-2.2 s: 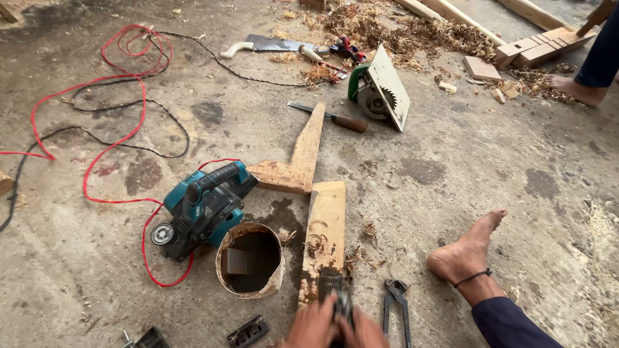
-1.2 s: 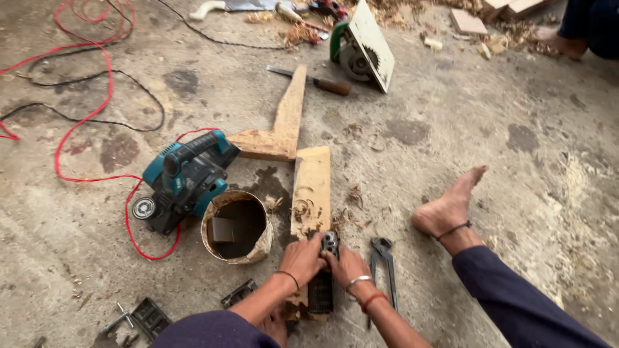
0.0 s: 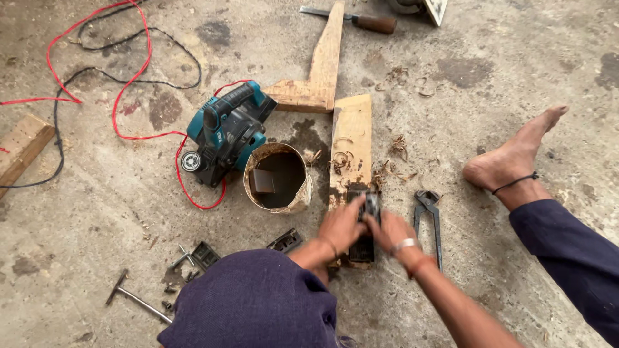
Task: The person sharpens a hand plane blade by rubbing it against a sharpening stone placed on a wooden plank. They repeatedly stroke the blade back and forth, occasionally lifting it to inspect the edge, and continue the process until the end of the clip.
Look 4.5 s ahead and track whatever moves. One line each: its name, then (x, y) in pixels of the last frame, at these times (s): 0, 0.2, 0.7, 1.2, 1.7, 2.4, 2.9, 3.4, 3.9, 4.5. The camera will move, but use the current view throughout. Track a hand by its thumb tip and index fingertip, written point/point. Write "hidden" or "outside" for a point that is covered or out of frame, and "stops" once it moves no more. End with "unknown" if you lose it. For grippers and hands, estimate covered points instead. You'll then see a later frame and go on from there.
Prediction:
metal planer blade holder with blade: (370, 208) (374, 254) (372, 248) (371, 227) (369, 215) (369, 244) (371, 219) (369, 199) stops
left hand: (363, 227)/(363, 196) (367, 274)/(366, 238) (366, 267)/(364, 233) (364, 246)/(366, 220) (359, 232)/(362, 206) (360, 266)/(361, 234) (361, 238)/(364, 210) (361, 217)/(363, 190) (361, 220)/(364, 193) (360, 219)/(365, 187)
right hand: (369, 217)/(378, 232) (371, 259)/(385, 270) (370, 254)/(383, 262) (369, 235)/(379, 251) (364, 225)/(378, 237) (368, 251)/(376, 266) (367, 227)/(375, 240) (361, 211)/(372, 220) (362, 212)/(376, 230) (362, 207)/(373, 222)

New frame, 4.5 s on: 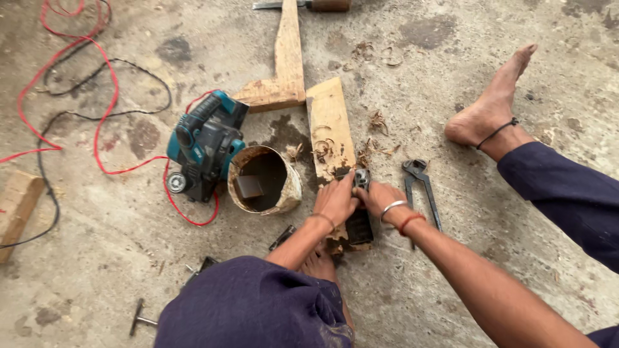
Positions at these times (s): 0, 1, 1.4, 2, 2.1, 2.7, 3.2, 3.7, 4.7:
metal planer blade holder with blade: (361, 182) (368, 216) (364, 205) (366, 248) (369, 251) (369, 235) (379, 215) (372, 207) (360, 182)
left hand: (355, 200)/(352, 169) (363, 237)/(359, 208) (358, 226)/(356, 193) (361, 259)/(355, 226) (362, 254)/(362, 235) (370, 244)/(370, 243) (363, 235)/(353, 215) (369, 230)/(358, 192) (350, 205)/(349, 172)
right hand: (355, 188)/(370, 201) (366, 223)/(381, 235) (363, 217)/(376, 223) (367, 237)/(380, 261) (369, 236)/(377, 263) (366, 228)/(367, 235) (373, 210)/(381, 216) (370, 209)/(386, 210) (355, 188)/(369, 186)

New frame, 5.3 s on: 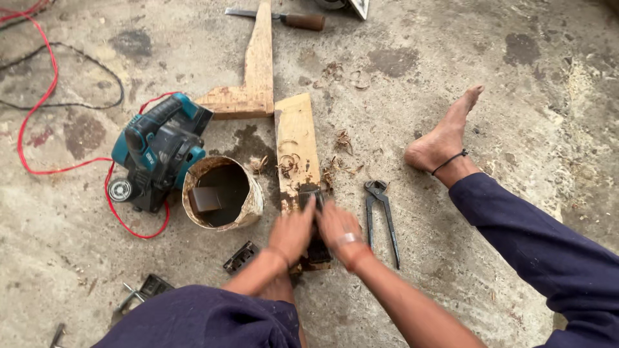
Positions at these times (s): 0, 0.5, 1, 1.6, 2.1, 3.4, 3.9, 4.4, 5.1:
metal planer blade holder with blade: (318, 205) (321, 192) (321, 190) (324, 192) (324, 193) (333, 234) (330, 219) (325, 204) (334, 246)
left hand: (301, 223)/(309, 195) (303, 209)/(312, 181) (307, 202)/(313, 177) (308, 208)/(315, 178) (310, 212)/(315, 182) (313, 256)/(321, 223) (312, 240)/(320, 209) (309, 228)/(316, 196) (323, 265)/(324, 236)
right hand: (321, 211)/(330, 217) (318, 195)/(331, 197) (320, 189)/(332, 191) (319, 193)/(334, 197) (321, 194)/(336, 199) (331, 237)/(344, 244) (326, 224)/(341, 226) (324, 214)/(336, 222) (333, 247)/(348, 251)

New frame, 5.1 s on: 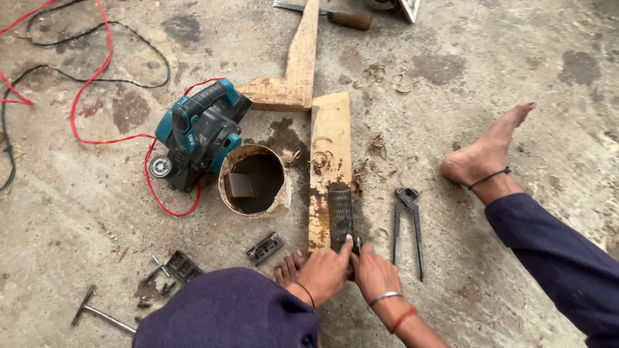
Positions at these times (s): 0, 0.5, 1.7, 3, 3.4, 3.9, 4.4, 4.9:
metal planer blade holder with blade: (355, 248) (355, 242) (353, 247) (352, 210) (356, 244) (357, 238) (353, 215) (351, 197)
left hand: (342, 266)/(346, 237) (340, 261)/(345, 228) (342, 268)/(345, 234) (343, 235)/(344, 201) (346, 269)/(346, 231) (345, 261)/(348, 228) (343, 238)/(344, 204) (338, 216)/(344, 186)
right hand: (354, 249)/(368, 255) (354, 248)/(367, 253) (350, 250)/(367, 252) (350, 216)/(361, 225) (354, 246)/(368, 254) (353, 243)/(369, 245) (348, 218)/(363, 222) (345, 198)/(362, 203)

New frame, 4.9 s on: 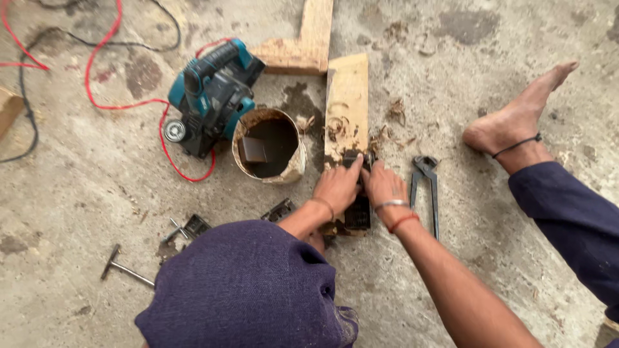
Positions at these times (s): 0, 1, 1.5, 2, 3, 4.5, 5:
metal planer blade holder with blade: (367, 166) (363, 169) (367, 195) (369, 209) (368, 202) (380, 213) (380, 230)
left hand: (352, 185)/(359, 154) (353, 189)/(357, 159) (349, 213)/(357, 183) (350, 228)/(360, 197) (362, 225)/(361, 193) (351, 211)/(364, 188) (370, 209)/(372, 199)
right hand: (360, 167)/(378, 172) (360, 174)/(374, 180) (366, 201)/(376, 210) (367, 211)/(381, 220) (368, 208)/(380, 217) (381, 209)/(381, 233) (387, 217)/(374, 250)

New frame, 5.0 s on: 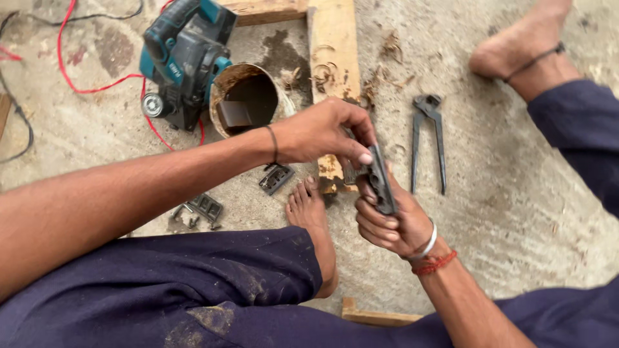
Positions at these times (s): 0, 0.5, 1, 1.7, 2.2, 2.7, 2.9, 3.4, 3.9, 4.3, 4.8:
metal planer blade holder with blade: (379, 180) (378, 177) (375, 159) (369, 156) (383, 132) (378, 157) (378, 157) (375, 162) (372, 167) (371, 168) (377, 155)
left hand: (366, 158)/(368, 147) (376, 155)/(384, 143) (368, 131)/(377, 124) (379, 147)/(384, 123) (366, 132)/(363, 131) (378, 141)/(378, 137) (377, 140)/(377, 137) (378, 140)/(377, 137) (374, 148)/(374, 143) (374, 146)/(372, 145) (374, 132)/(372, 133)
right hand: (386, 165)/(374, 201) (397, 165)/(367, 195) (395, 156)/(361, 174) (386, 154)/(359, 161) (425, 132)/(397, 136) (400, 136)/(388, 153) (396, 136)/(385, 153) (396, 139)/(377, 154) (386, 142)/(373, 163) (391, 145)/(375, 169) (402, 138)/(379, 161)

